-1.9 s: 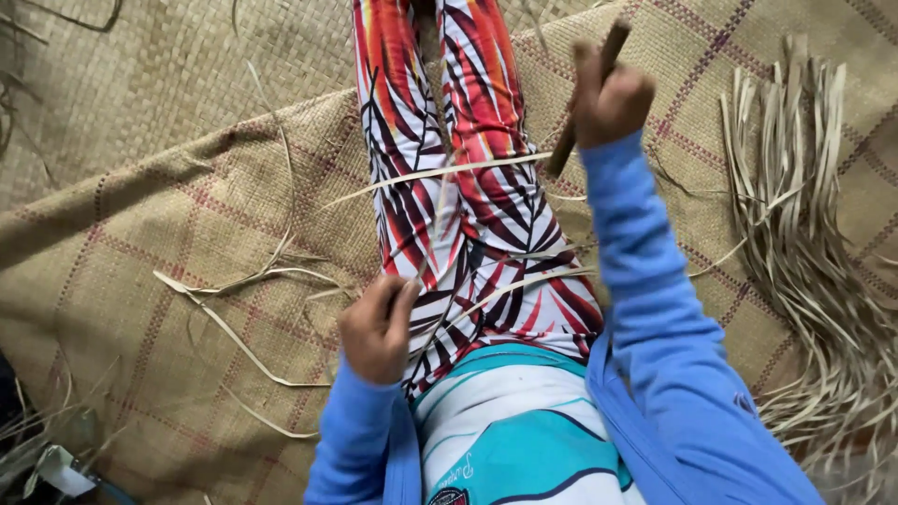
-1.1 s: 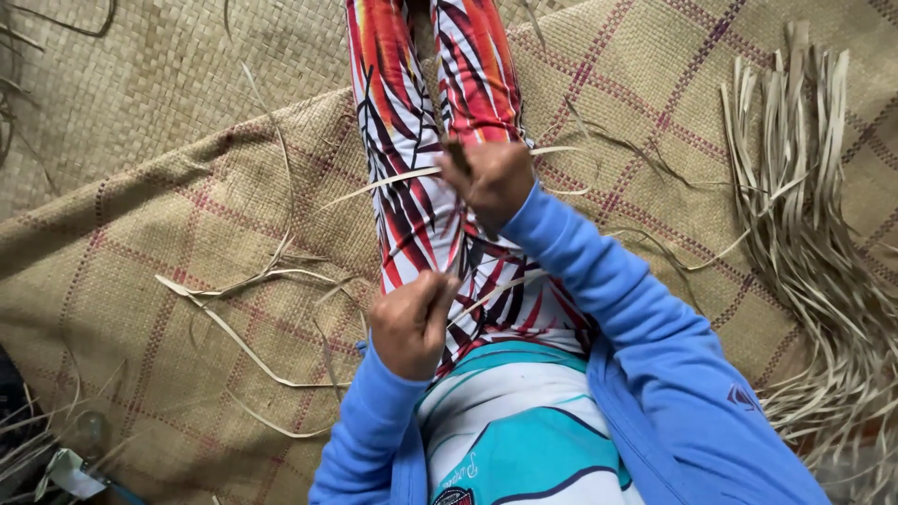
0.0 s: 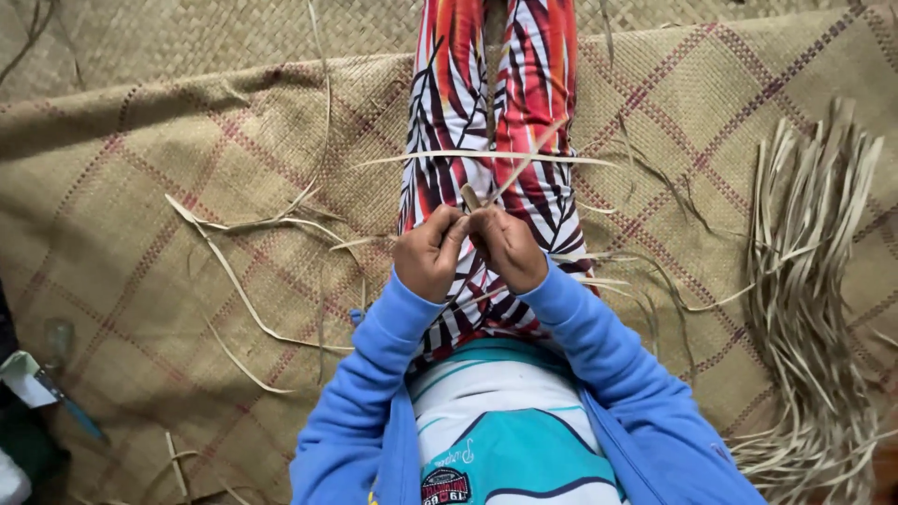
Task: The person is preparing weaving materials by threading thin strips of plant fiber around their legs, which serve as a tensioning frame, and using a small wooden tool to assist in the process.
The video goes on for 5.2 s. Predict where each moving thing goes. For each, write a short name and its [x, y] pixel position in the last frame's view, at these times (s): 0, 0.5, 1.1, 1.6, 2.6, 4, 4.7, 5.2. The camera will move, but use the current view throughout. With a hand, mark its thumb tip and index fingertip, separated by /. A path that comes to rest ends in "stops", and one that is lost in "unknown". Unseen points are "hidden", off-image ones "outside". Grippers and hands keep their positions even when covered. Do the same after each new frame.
small flat wooden stick: [476, 210] [536, 209] [543, 230] [473, 220] [606, 215] [475, 213] [642, 186] [481, 221]
long thin plant fiber strip: [466, 216] [446, 216] [406, 203] [461, 224] [423, 206] [466, 219] [398, 212] [469, 230]
left hand: [467, 222]/[471, 232] [441, 215]/[438, 221] [404, 206]/[409, 212] [463, 233]/[466, 227] [400, 205]/[401, 204] [463, 228]/[464, 227] [374, 217]/[375, 220] [462, 242]/[464, 249]
right hand: [484, 211]/[469, 237] [544, 192]/[541, 234] [552, 222]/[555, 254] [471, 213]/[475, 246] [632, 188]/[622, 236] [478, 213]/[477, 245] [649, 154]/[644, 204] [477, 245]/[476, 232]

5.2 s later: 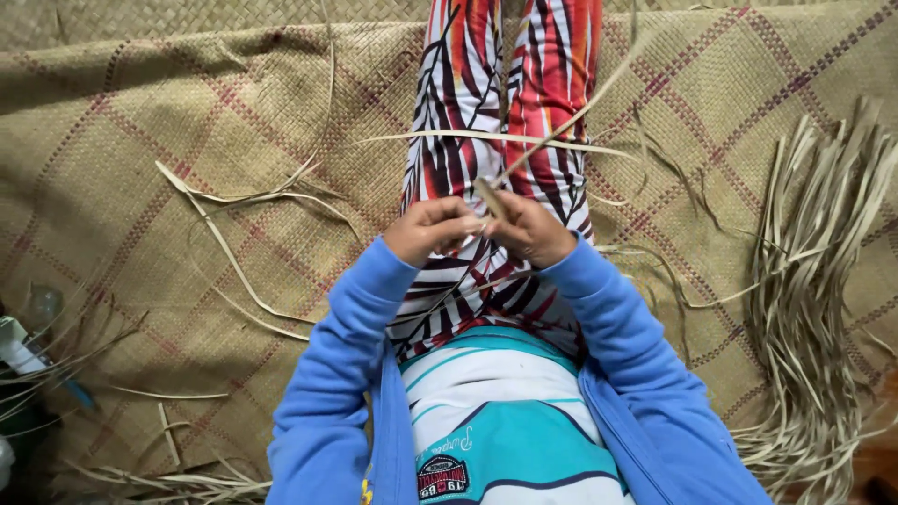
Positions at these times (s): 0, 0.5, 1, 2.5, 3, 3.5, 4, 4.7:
small flat wooden stick: [492, 202] [494, 213] [491, 191] [500, 218] [474, 192] [730, 165] [489, 191] [496, 192]
long thin plant fiber strip: [480, 210] [472, 189] [485, 203] [465, 197] [470, 198] [468, 178] [482, 196] [484, 202]
left hand: [473, 222]/[474, 230] [470, 195]/[472, 194] [484, 216]/[482, 206] [453, 200]/[455, 199] [466, 206]/[466, 207] [389, 192]/[387, 194] [487, 208]/[486, 211] [477, 203]/[484, 206]
right hand: [487, 226]/[486, 212] [500, 219]/[497, 234] [495, 198]/[493, 227] [497, 199]/[497, 221] [477, 194]/[469, 222] [782, 112]/[729, 155] [495, 191]/[481, 203] [502, 189]/[490, 223]

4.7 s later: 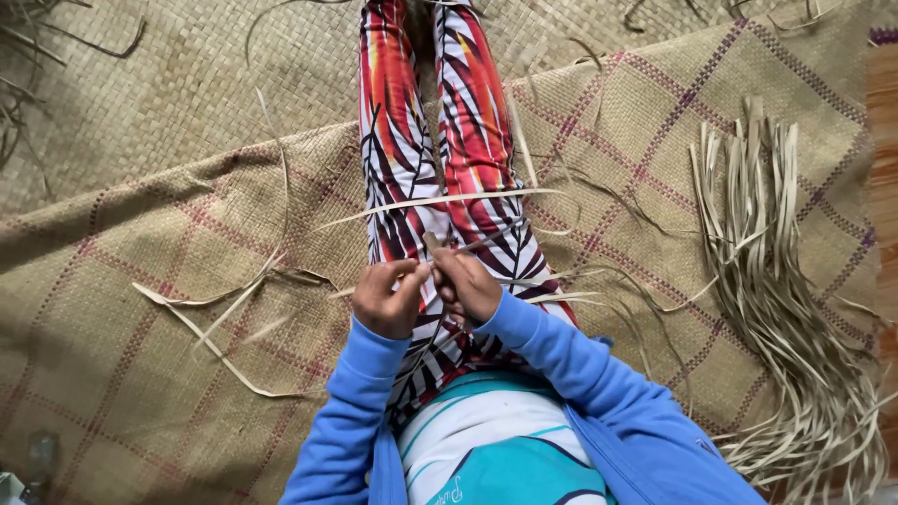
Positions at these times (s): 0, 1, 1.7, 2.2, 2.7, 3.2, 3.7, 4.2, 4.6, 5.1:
small flat wooden stick: [436, 255] [504, 242] [451, 272] [438, 252] [450, 257] [515, 250] [602, 221] [482, 228] [505, 220] [454, 252]
long thin plant fiber strip: [427, 267] [421, 257] [426, 253] [437, 261] [443, 266] [431, 254] [378, 255] [439, 252] [428, 256] [444, 264]
left hand: [420, 269]/[426, 270] [375, 258]/[373, 261] [415, 258]/[418, 257] [432, 271]/[426, 262] [436, 268]/[431, 265] [384, 250]/[380, 248] [374, 260]/[372, 262] [428, 263]/[424, 262] [423, 264]/[422, 265] [431, 262]/[443, 283]
right hand: [440, 251]/[439, 283] [506, 231]/[511, 264] [448, 250]/[451, 281] [440, 253]/[446, 283] [457, 257]/[459, 287] [520, 243]/[514, 284] [652, 183]/[610, 222] [477, 232]/[479, 246] [509, 251]/[501, 221] [445, 255]/[458, 273]

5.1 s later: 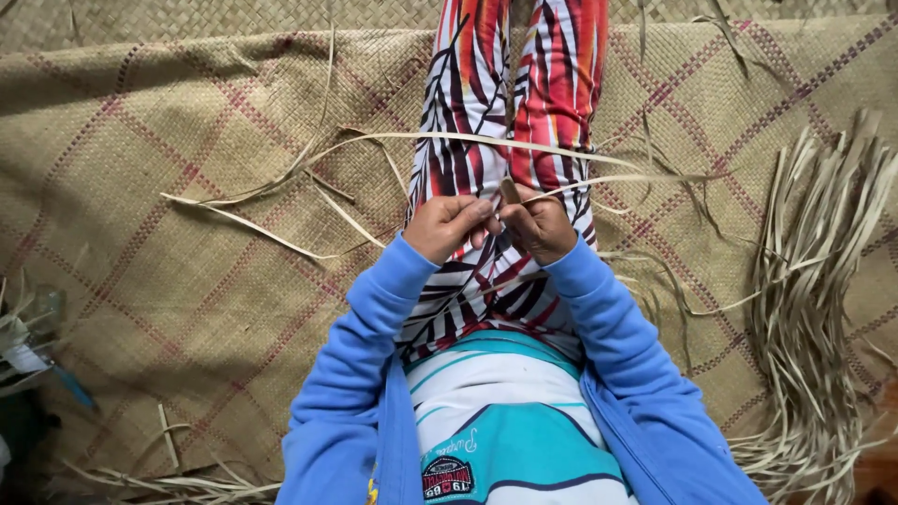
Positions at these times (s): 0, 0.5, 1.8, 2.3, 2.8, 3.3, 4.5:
small flat wooden stick: [511, 199] [514, 200] [485, 198] [595, 213] [541, 207] [582, 188] [696, 195]
long thin plant fiber strip: [498, 209] [488, 207] [481, 206] [474, 194] [482, 203] [482, 191] [491, 169]
left hand: [489, 204]/[494, 229] [473, 205]/[473, 211] [478, 213]/[477, 209] [414, 187]/[409, 188] [474, 204]/[470, 204] [448, 199]/[443, 199] [386, 186]/[387, 198]
right hand: [501, 200]/[507, 222] [516, 196]/[517, 231] [491, 198]/[490, 232] [611, 192]/[602, 232] [543, 225]/[546, 218] [589, 168]/[579, 203] [738, 152]/[701, 171]

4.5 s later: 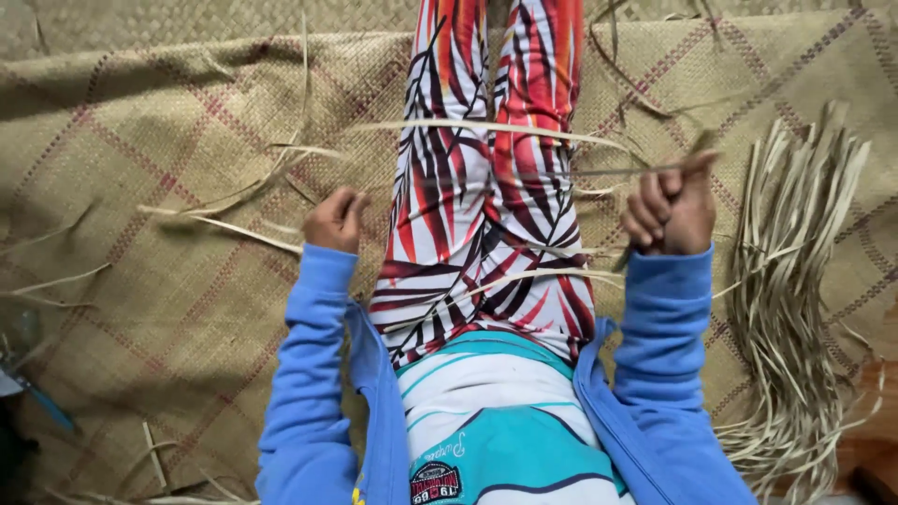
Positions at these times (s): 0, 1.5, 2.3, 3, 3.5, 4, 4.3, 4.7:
small flat wooden stick: [666, 196] [531, 213] [527, 202] [569, 187] [589, 198] [482, 210] [476, 210] [556, 211]
long thin plant fiber strip: [470, 178] [474, 216] [499, 220] [478, 205] [474, 213] stops
left hand: [367, 198]/[368, 210] [447, 216]/[437, 214] [497, 221]/[487, 217] [467, 208]/[463, 209] [454, 212]/[454, 216] [468, 209]/[475, 219] [466, 215]/[468, 221] [424, 207]/[421, 211]
right hand: [703, 155]/[670, 174] [533, 209]/[534, 242] [532, 203]/[520, 221] [569, 172]/[565, 209] [585, 175]/[574, 196] [486, 208]/[481, 236] [486, 209]/[486, 248] [571, 190]/[565, 240]

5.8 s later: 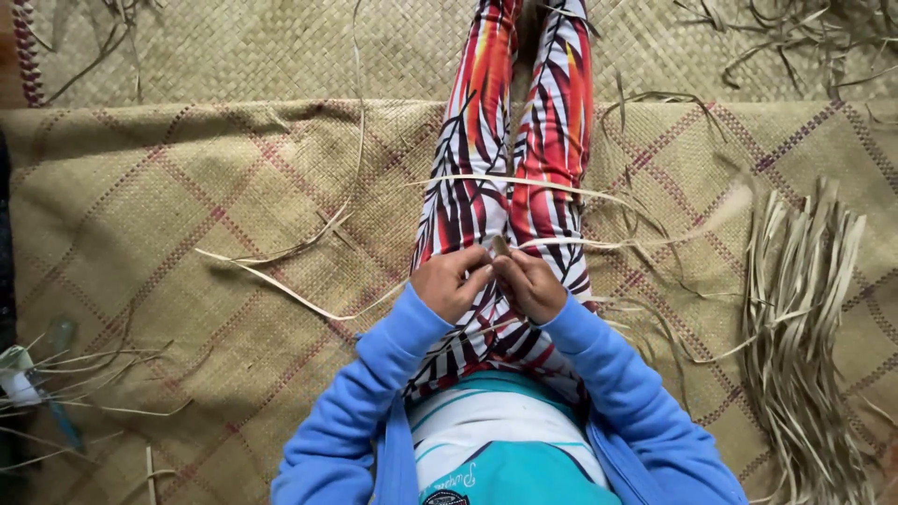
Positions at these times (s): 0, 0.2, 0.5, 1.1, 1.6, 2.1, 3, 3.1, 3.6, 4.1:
small flat wooden stick: [502, 252] [500, 255] [522, 261] [697, 242] [543, 238] [565, 232] [681, 236] [645, 245] [492, 249] [544, 252]
long thin plant fiber strip: [494, 254] [493, 260] [490, 267] [497, 219] [500, 250] [484, 247] [489, 225] [489, 227] [487, 258] [485, 261]
left hand: [492, 271]/[490, 271] [491, 273]/[491, 275] [473, 274]/[471, 282] [387, 233]/[381, 241] [475, 244]/[474, 254] [464, 254]/[461, 258] [378, 242]/[374, 247] [400, 241]/[400, 243] [481, 263]/[485, 254] [459, 260]/[456, 261]
right hand: [501, 254]/[502, 279] [501, 256]/[503, 288] [526, 253]/[528, 291] [719, 213]/[692, 250] [536, 243]/[537, 267] [578, 225]/[578, 247] [719, 202]/[683, 224] [678, 203]/[655, 215] [495, 246]/[495, 280] [553, 239]/[553, 281]

